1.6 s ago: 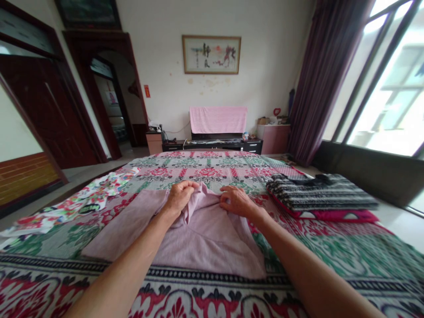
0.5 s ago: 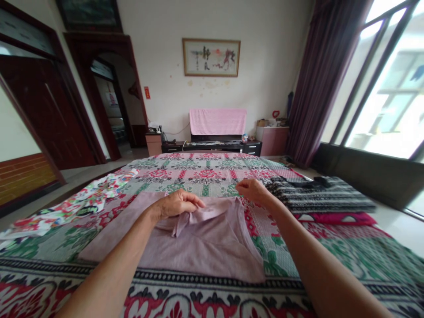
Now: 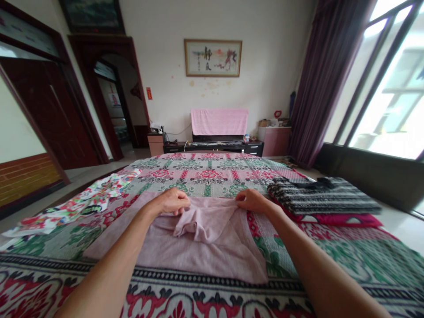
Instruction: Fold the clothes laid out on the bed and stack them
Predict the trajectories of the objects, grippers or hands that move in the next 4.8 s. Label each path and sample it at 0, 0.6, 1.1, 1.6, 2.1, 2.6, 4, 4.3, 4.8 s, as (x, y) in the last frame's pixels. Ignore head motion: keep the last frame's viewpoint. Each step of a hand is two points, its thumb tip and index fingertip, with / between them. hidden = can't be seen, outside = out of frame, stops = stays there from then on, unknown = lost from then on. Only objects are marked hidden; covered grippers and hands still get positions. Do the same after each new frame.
left hand: (191, 207)/(189, 211) (177, 217)/(181, 215) (173, 209)/(179, 210) (174, 214)/(175, 214) (178, 213)/(173, 216) (178, 218)/(182, 216) (184, 232)/(189, 234) (182, 213)/(186, 215) (192, 231)/(193, 211)
right hand: (240, 202)/(236, 202) (229, 205)/(224, 204) (224, 203)/(219, 204) (195, 229)/(184, 231) (198, 229)/(190, 232) (205, 218)/(199, 209) (227, 224)/(217, 232) (223, 210)/(214, 212) (203, 224)/(204, 207)

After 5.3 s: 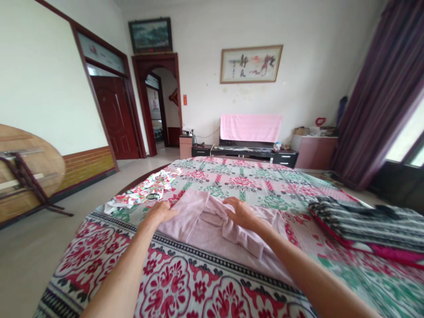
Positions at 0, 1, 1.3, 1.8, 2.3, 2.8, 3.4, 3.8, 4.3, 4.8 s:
light pink shirt: (215, 230) (225, 225) (222, 225) (236, 227) (242, 229) (238, 234) (241, 232) (233, 219) (232, 222) (238, 219)
left hand: (178, 211)/(169, 217) (169, 221)/(166, 221) (173, 210)/(173, 210) (217, 222)/(217, 226) (229, 228)/(228, 228) (208, 227)/(206, 227) (205, 224)/(201, 229) (199, 204)/(200, 203) (189, 222)/(197, 211) (191, 218)/(197, 216)

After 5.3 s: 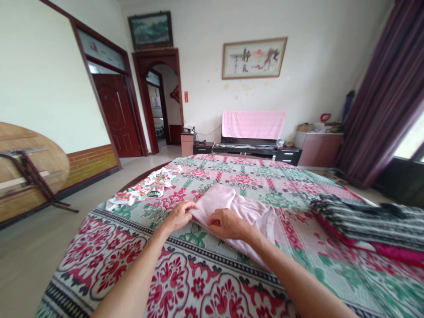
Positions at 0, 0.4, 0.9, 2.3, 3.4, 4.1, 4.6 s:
light pink shirt: (237, 216) (235, 221) (234, 220) (233, 218) (213, 210) (214, 209) (223, 210)
left hand: (188, 214)/(197, 209) (195, 214)/(195, 214) (193, 214)/(196, 213) (272, 276)/(262, 251) (193, 218)/(188, 222) (190, 217)/(190, 217) (198, 200)/(200, 201)
right hand: (214, 227)/(211, 230) (233, 200)/(231, 205) (229, 201)/(232, 208) (262, 206)/(268, 214) (222, 177)/(221, 177) (228, 190)/(231, 195) (245, 198)/(247, 201)

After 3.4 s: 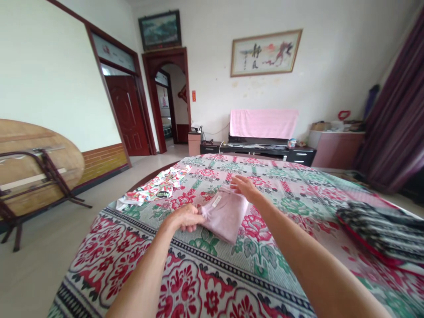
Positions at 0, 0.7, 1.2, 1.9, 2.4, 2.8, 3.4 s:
light pink shirt: (225, 215) (226, 214) (236, 216) (245, 224) stops
left hand: (204, 223)/(199, 226) (201, 221)/(200, 221) (208, 203)/(211, 204) (215, 201)/(213, 206) (213, 201)/(210, 208) (215, 201)/(211, 209) (220, 213)/(217, 211)
right hand: (233, 179)/(233, 179) (240, 192)/(243, 198) (260, 203)/(262, 206) (269, 209)/(268, 210) (271, 208)/(270, 213) (269, 210)/(274, 220) (268, 215)/(274, 225)

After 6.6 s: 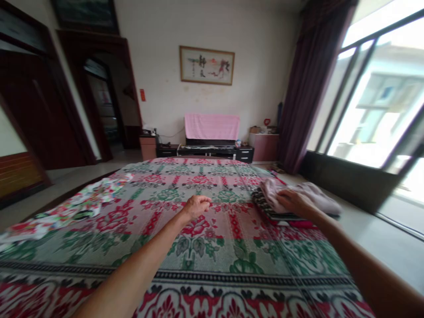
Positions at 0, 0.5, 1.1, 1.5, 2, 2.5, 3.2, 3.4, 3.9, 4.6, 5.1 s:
light pink shirt: (288, 190) (284, 198) stops
white garment with colorful prints: (72, 207) (72, 207) (87, 196) (164, 220) (173, 220) (174, 215) (177, 207) (179, 214) (176, 218) (181, 204) (170, 222)
left hand: (209, 205)/(211, 202) (125, 221)/(133, 219) (68, 217)/(69, 219) (179, 223)/(183, 225) (127, 217)/(130, 213) (112, 206)/(115, 202) (129, 199)/(129, 203) (140, 219)/(147, 218) (140, 247)/(145, 239) (123, 197)/(126, 198) unknown

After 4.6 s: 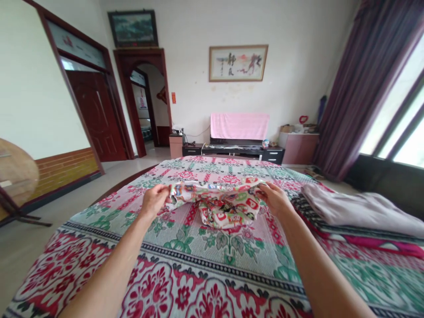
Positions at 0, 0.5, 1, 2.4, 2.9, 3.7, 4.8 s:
white garment with colorful prints: (220, 202) (209, 217) (198, 233) (195, 212) (196, 212) (195, 213) (194, 216)
right hand: (257, 185)/(258, 185) (241, 195)/(238, 195) (245, 215)/(238, 213) (234, 208)/(233, 203) (239, 203)/(235, 202) (236, 200)/(235, 211) (190, 253)/(186, 257)

